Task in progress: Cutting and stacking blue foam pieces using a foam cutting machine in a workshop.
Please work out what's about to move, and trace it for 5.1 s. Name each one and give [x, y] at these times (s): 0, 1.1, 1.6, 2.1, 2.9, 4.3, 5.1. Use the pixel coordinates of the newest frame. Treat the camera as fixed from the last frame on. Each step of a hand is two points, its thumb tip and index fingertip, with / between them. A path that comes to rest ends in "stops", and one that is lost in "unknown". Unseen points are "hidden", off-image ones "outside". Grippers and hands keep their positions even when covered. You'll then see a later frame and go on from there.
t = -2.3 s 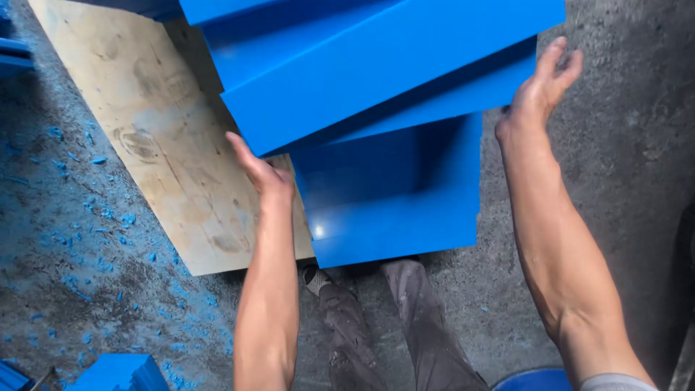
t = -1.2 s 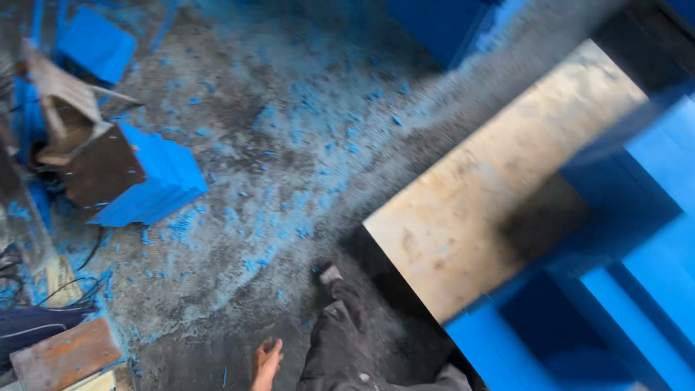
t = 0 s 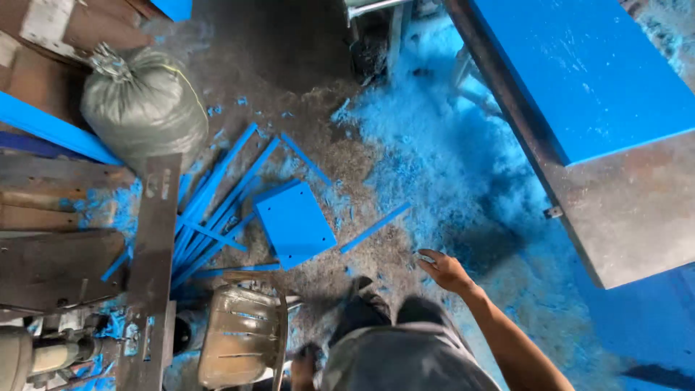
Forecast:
left hand: [308, 335]/[312, 335] [223, 27]/[225, 30] outside outside outside outside outside
right hand: [423, 265]/[423, 254] outside outside outside outside outside outside

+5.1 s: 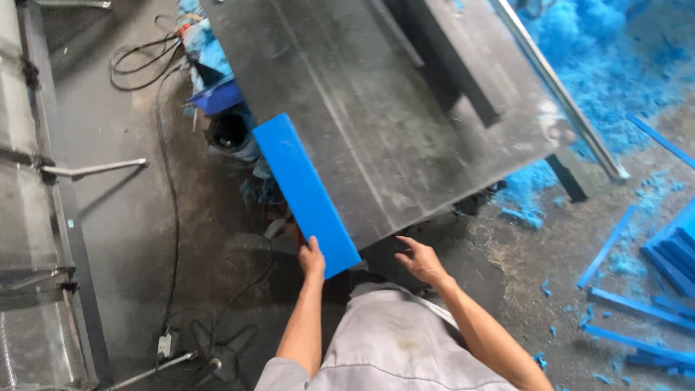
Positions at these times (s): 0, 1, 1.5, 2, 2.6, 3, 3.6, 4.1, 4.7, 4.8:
left hand: [314, 236]/[316, 244] [444, 162]/[436, 151] [461, 67]/[448, 76] [465, 63]/[457, 74] [468, 60]/[454, 68] stops
right hand: [396, 261]/[398, 238] [572, 244]/[570, 243] [556, 97]/[561, 95] [555, 99]/[553, 109] stops

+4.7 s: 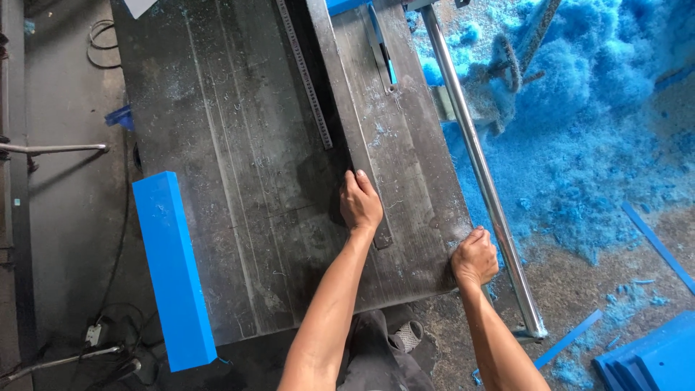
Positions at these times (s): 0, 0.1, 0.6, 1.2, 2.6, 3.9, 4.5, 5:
right hand: [480, 227]/[479, 234] [480, 227]/[479, 235] [480, 226]/[480, 234] [480, 226]/[479, 234] [481, 228]/[480, 236] [482, 229]/[480, 237] [481, 228]/[479, 234] [472, 217]/[482, 209]

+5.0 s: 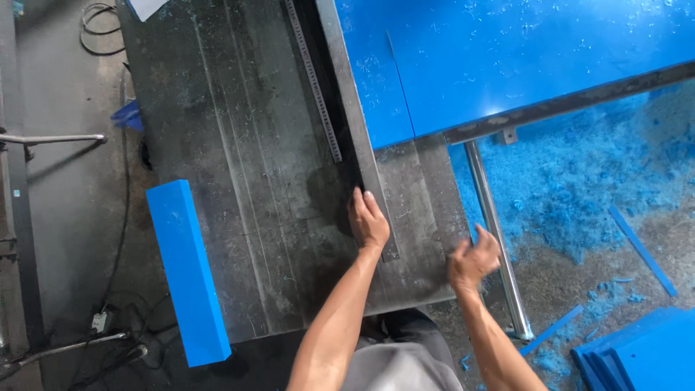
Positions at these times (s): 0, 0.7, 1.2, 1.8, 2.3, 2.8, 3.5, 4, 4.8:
blue foam strip: [188, 274] [188, 274] [188, 274] [188, 274] [188, 274] [188, 274] [180, 270] [158, 282] [113, 292]
blue foam strip: [371, 67] [369, 82] [374, 99] [382, 124] [404, 193] [414, 240] [297, 371] [171, 275] [174, 265]
left hand: [370, 194]/[361, 188] [365, 195]/[354, 185] [365, 194]/[354, 183] [365, 194]/[357, 184] [364, 200]/[353, 194] [243, 293]/[239, 292] [196, 291]/[190, 286] stops
right hand: [472, 236]/[482, 228] [367, 130]/[367, 110] [371, 154]/[373, 133] [383, 184]/[383, 163] [403, 268]/[399, 244] [402, 295]/[430, 259] outside/[359, 373] [235, 308]/[244, 274] [235, 251]/[246, 221]

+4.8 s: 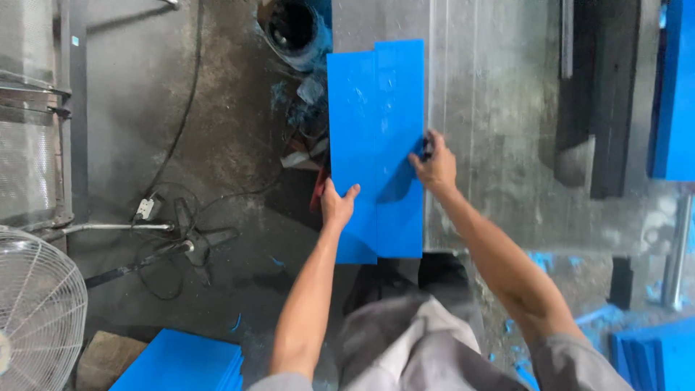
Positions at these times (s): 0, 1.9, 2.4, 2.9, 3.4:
blue foam strip: [353, 157] hidden hidden outside outside
right hand: [408, 157]/[431, 127] [513, 353]/[520, 353] [572, 333]/[580, 326] [555, 338]/[560, 332] [565, 333]/[566, 326]

